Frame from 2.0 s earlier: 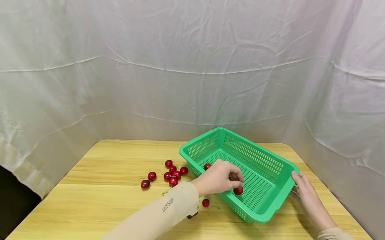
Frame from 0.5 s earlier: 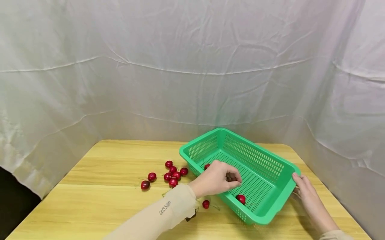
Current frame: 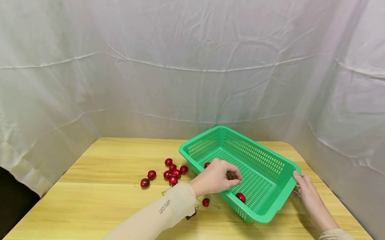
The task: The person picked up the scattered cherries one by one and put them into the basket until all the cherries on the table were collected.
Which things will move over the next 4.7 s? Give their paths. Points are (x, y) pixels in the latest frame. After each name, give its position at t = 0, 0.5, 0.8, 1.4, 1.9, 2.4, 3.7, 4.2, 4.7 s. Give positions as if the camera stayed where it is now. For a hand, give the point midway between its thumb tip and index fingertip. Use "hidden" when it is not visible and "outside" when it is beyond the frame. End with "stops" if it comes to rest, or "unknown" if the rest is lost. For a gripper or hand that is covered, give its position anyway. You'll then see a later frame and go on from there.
left hand: (242, 184) (241, 184) (241, 182) (224, 173) (203, 166) (185, 164) (139, 177) (140, 180) (140, 181)

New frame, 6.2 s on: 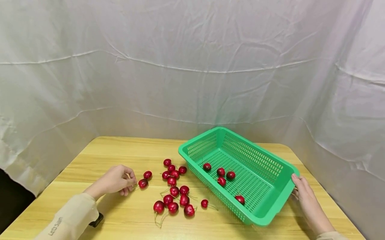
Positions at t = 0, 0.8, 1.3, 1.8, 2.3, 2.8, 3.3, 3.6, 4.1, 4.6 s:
red cherry: (147, 175) (147, 171) (160, 159) (178, 158) (181, 159) (187, 160) (194, 153) (195, 155) (193, 157) (198, 164)
left hand: (137, 184) (137, 171) (150, 159) (168, 155) (177, 153) (180, 154) (188, 149) (190, 151) (191, 154) (191, 154)

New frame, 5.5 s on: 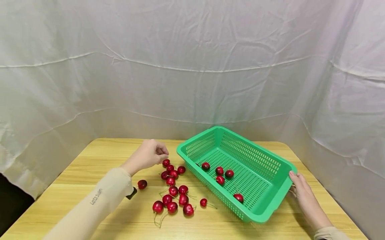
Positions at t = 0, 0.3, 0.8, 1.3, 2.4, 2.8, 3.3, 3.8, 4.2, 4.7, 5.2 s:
dark red cherry: (142, 184) (142, 184) (142, 184) (142, 184) (141, 183) (141, 180) (143, 182) (147, 173) (165, 159) (191, 153) (216, 162)
left hand: (168, 157) (156, 163) (142, 176) (136, 188) (135, 191) (135, 187) (138, 186) (144, 174) (162, 159) (188, 153) (214, 160)

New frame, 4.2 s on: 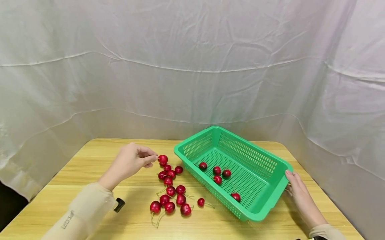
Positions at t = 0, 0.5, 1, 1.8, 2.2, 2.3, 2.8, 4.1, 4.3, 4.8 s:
dark red cherry: (162, 159) (188, 152) (213, 161) (223, 180) (229, 184) stops
left hand: (159, 159) (185, 153) (211, 160) (227, 175) (227, 175) (227, 175) (223, 165) (174, 156) (170, 162) (166, 175)

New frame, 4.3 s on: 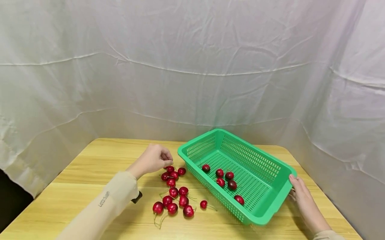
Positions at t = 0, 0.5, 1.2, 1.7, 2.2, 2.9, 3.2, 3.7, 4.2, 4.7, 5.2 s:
red cherry: (174, 175) (174, 175) (174, 175) (174, 175) (173, 176) (171, 169) (170, 164) (173, 155) (182, 149) (201, 157) (210, 168)
left hand: (174, 163) (169, 176) (170, 180) (170, 179) (169, 177) (167, 169) (166, 163) (169, 154) (179, 150) (198, 157) (209, 165)

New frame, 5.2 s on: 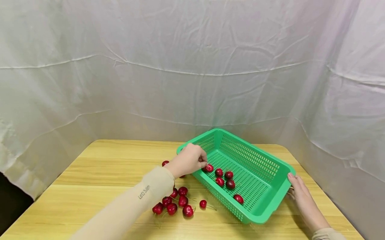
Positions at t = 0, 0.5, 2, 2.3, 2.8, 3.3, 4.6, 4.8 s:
red cherry: (209, 168) (212, 176) (208, 174) stops
left hand: (208, 165) (213, 170) (164, 177) (162, 195) (162, 218) (164, 226) (160, 224) (160, 222)

